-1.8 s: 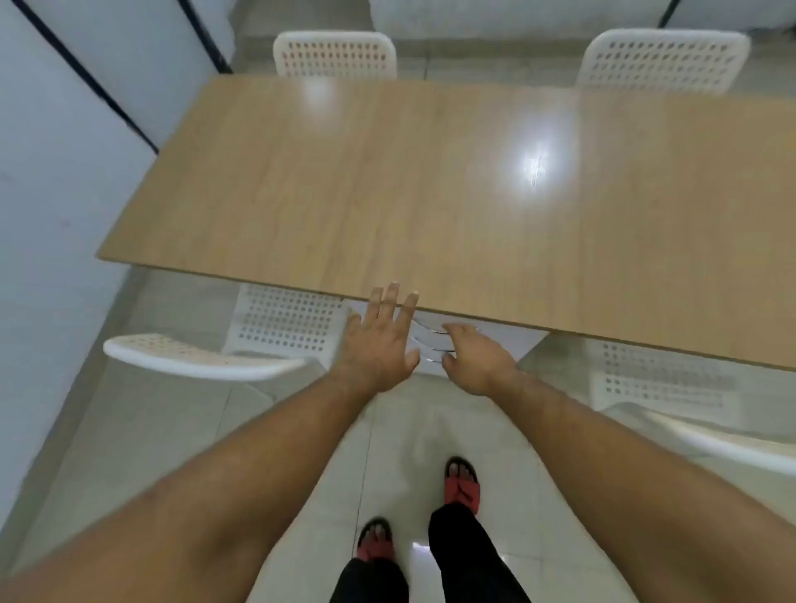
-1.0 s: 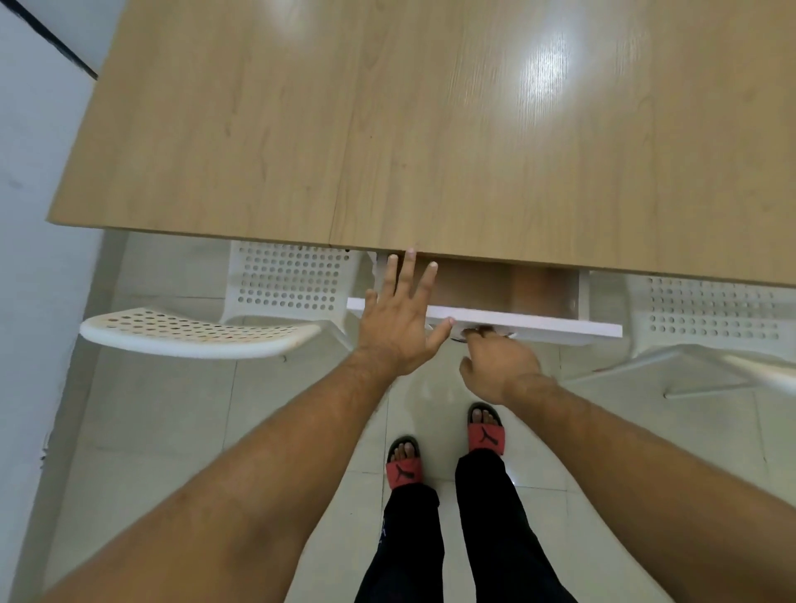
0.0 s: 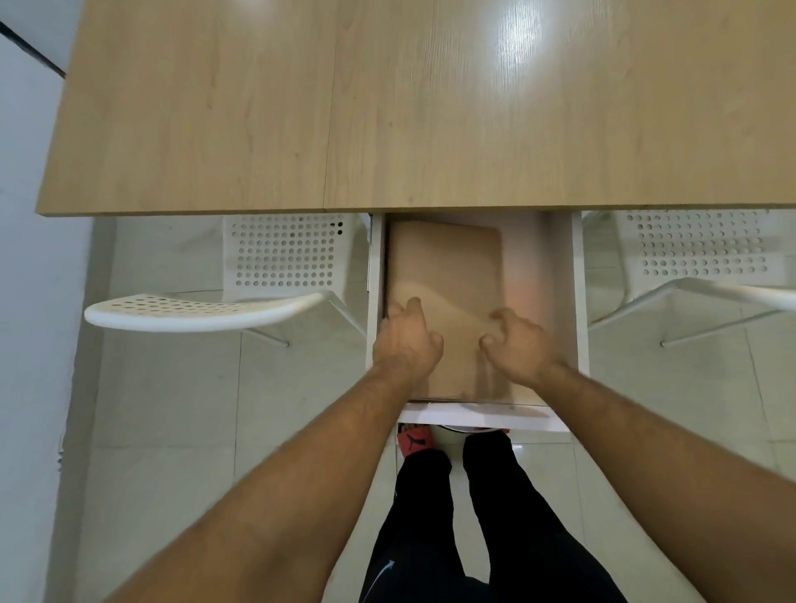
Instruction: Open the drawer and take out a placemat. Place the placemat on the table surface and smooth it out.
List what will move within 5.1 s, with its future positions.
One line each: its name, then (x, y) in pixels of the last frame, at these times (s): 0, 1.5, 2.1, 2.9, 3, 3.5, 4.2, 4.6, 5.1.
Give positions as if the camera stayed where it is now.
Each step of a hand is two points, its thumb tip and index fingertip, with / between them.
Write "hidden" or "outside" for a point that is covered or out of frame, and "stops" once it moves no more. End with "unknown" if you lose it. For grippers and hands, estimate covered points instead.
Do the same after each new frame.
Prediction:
stack of tan placemats: (445, 311) (437, 280) (540, 109) (525, 91) (518, 90) (486, 98) (480, 79) (481, 70) (483, 68)
left hand: (430, 332)/(413, 307) (404, 231)/(395, 229) (421, 72)/(415, 88) (429, 38)/(446, 12) (414, 19)/(430, 17) (407, 74)/(395, 70) (422, 135)/(399, 126) (444, 156)/(419, 161) (418, 154)/(400, 142)
right hand: (484, 335)/(492, 316) (486, 253)/(474, 250) (583, 81)/(566, 87) (590, 38)/(536, 67) (580, 29)/(533, 79) (517, 137)/(523, 122) (498, 162)/(495, 170) (474, 166)/(476, 177) (454, 169)/(461, 149)

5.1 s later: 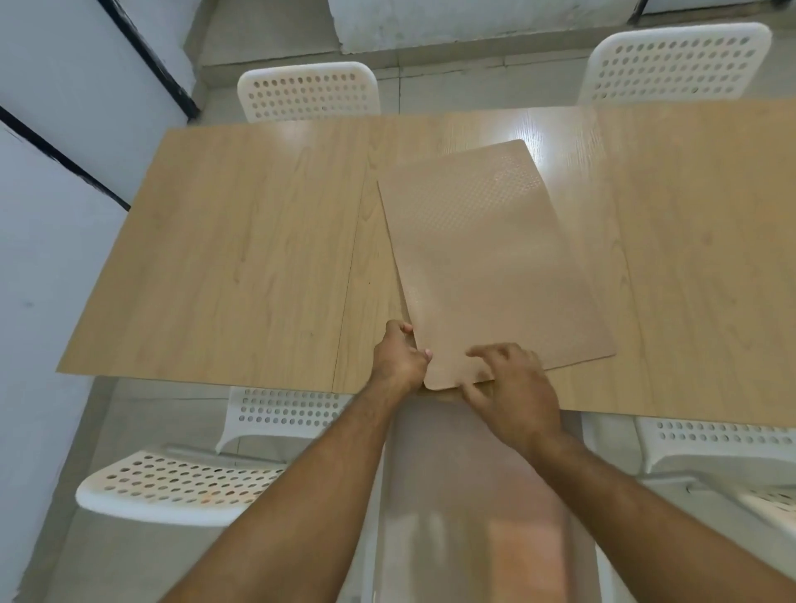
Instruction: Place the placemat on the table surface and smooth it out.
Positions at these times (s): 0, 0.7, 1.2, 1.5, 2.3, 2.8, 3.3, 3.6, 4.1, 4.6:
stack of tan placemats: (488, 261) (495, 254) (465, 258) stops
tan placemat: hidden hidden (511, 288) (503, 292) outside outside outside outside outside outside
left hand: (426, 348)/(410, 333) (432, 334)/(433, 335) (455, 347)/(451, 331) (425, 289)/(426, 288) (695, 303)/(676, 287) outside/(741, 326) (759, 374)/(756, 395) outside outside outside
right hand: (460, 379)/(468, 355) (457, 360)/(458, 353) (545, 341)/(523, 341) (564, 342)/(557, 334) outside outside outside outside outside outside

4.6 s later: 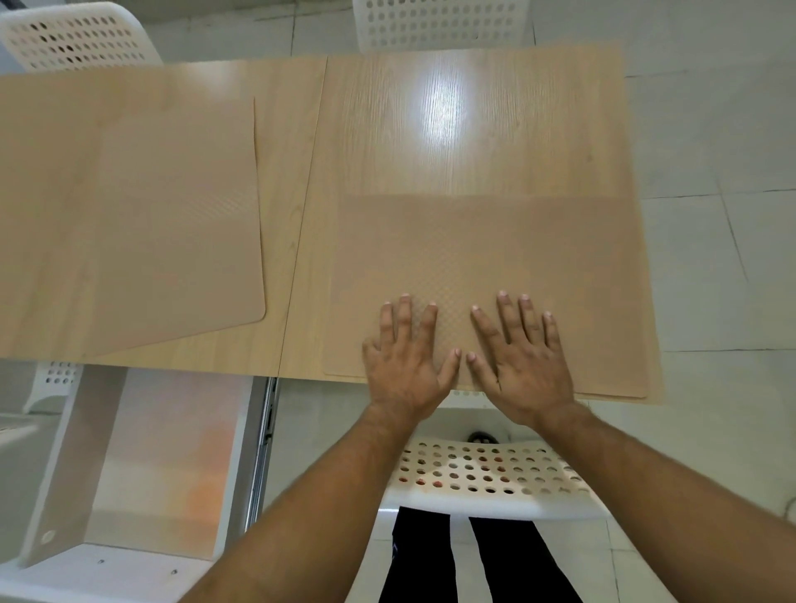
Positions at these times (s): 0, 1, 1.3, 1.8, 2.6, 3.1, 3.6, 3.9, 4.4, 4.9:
tan placemat: (488, 288) (521, 318) (525, 324) (478, 330) (438, 324) (440, 313) (469, 305) (495, 301) (509, 297) (516, 298)
left hand: (453, 348)/(425, 302) (396, 227)/(385, 193) (396, 229)/(386, 195) (437, 235)/(383, 200) (545, 263)/(539, 224) (548, 264)/(540, 226) (520, 311)/(509, 280) (470, 331)/(453, 279) (428, 321)/(407, 275) (386, 323)/(373, 278)
right hand: (474, 352)/(482, 306) (405, 232)/(407, 193) (406, 234)/(406, 199) (535, 234)/(564, 198) (565, 238)/(592, 205) (563, 340)/(590, 301) (535, 313)/(548, 280) (530, 317)/(551, 279) (442, 320)/(459, 278) (431, 316)/(443, 277)

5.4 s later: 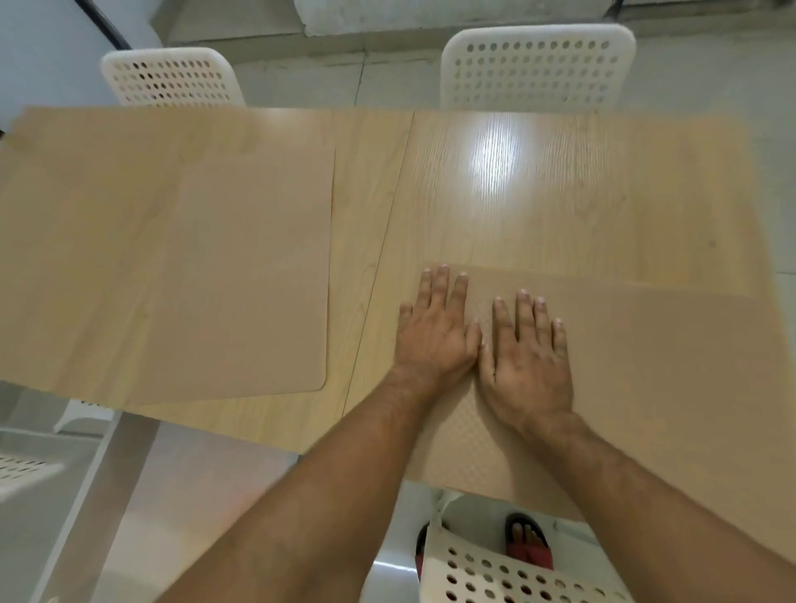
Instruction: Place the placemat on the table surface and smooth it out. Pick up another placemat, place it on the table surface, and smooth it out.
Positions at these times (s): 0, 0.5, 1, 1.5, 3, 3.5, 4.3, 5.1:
stack of tan placemats: (246, 274) (246, 274) (246, 274) (269, 267) (335, 242) stops
tan placemat: (616, 398) (625, 406) (581, 362) (581, 362) (581, 362) (581, 362) (581, 362) hidden
tan placemat: hidden hidden hidden hidden (210, 299) (206, 304) outside outside
left hand: (474, 317)/(459, 273) (467, 399)/(439, 345) (387, 402)/(362, 356) (172, 378)/(140, 356) (154, 378)/(165, 383) (110, 330)/(136, 333) outside outside
right hand: (485, 336)/(504, 298) (486, 340)/(504, 297) (409, 362)/(423, 311) (275, 354)/(324, 323) (233, 380)/(229, 373) (249, 394)/(236, 372) outside outside

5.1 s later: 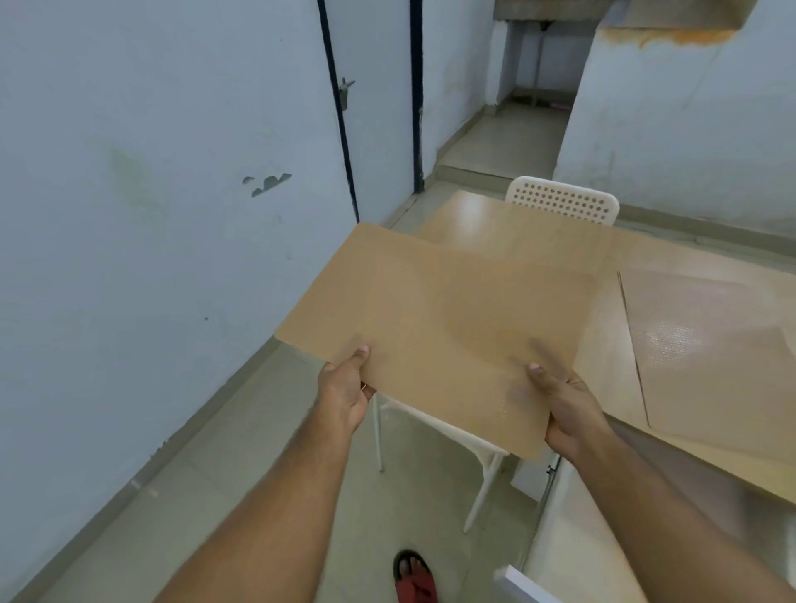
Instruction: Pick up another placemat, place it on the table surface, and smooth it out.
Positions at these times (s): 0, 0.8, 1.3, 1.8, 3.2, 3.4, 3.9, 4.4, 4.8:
tan placemat: (442, 333) (448, 271) (453, 279) (448, 281) (459, 285) stops
left hand: (370, 349)/(365, 342) (404, 284)/(402, 291) (413, 295)/(410, 305) (427, 299)/(424, 313) (433, 295)/(440, 284) (430, 289)/(436, 278) (441, 296)/(437, 275) (443, 295)/(436, 275) (469, 273)/(467, 258)
right hand: (528, 365)/(524, 350) (513, 293)/(521, 294) (513, 290)/(532, 287) (495, 312)/(524, 300) (445, 297)/(461, 282) (435, 293)/(449, 282) (463, 310)/(486, 295) (481, 316)/(510, 306) (476, 272)/(496, 260)

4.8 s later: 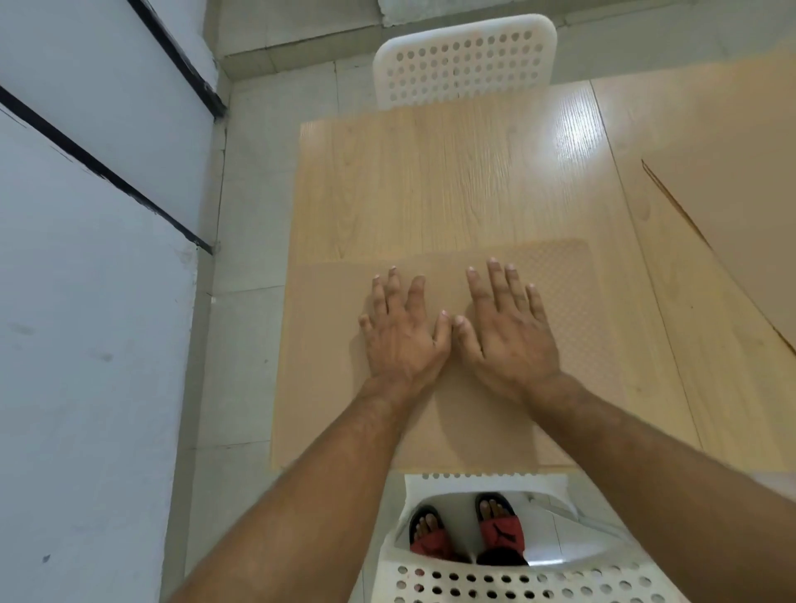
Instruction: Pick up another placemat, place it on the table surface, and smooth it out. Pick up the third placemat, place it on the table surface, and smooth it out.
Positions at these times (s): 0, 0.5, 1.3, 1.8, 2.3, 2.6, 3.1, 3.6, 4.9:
tan placemat: (442, 357) (441, 348) (450, 357) (448, 356) (451, 356) (455, 358) (450, 359) (451, 368) (493, 373)
left hand: (442, 313)/(415, 277) (453, 296)/(427, 259) (480, 298)/(425, 261) (476, 302)/(475, 262) (400, 314)/(371, 270) (376, 317)/(359, 277) (340, 373)/(318, 333) (336, 376)/(330, 337) outside/(772, 323)
right hand: (462, 316)/(477, 267) (466, 285)/(480, 243) (513, 359)/(546, 312) (483, 303)/(508, 266) (420, 312)/(436, 266) (399, 322)/(405, 282) (398, 322)/(407, 279) (354, 384)/(367, 339) outside

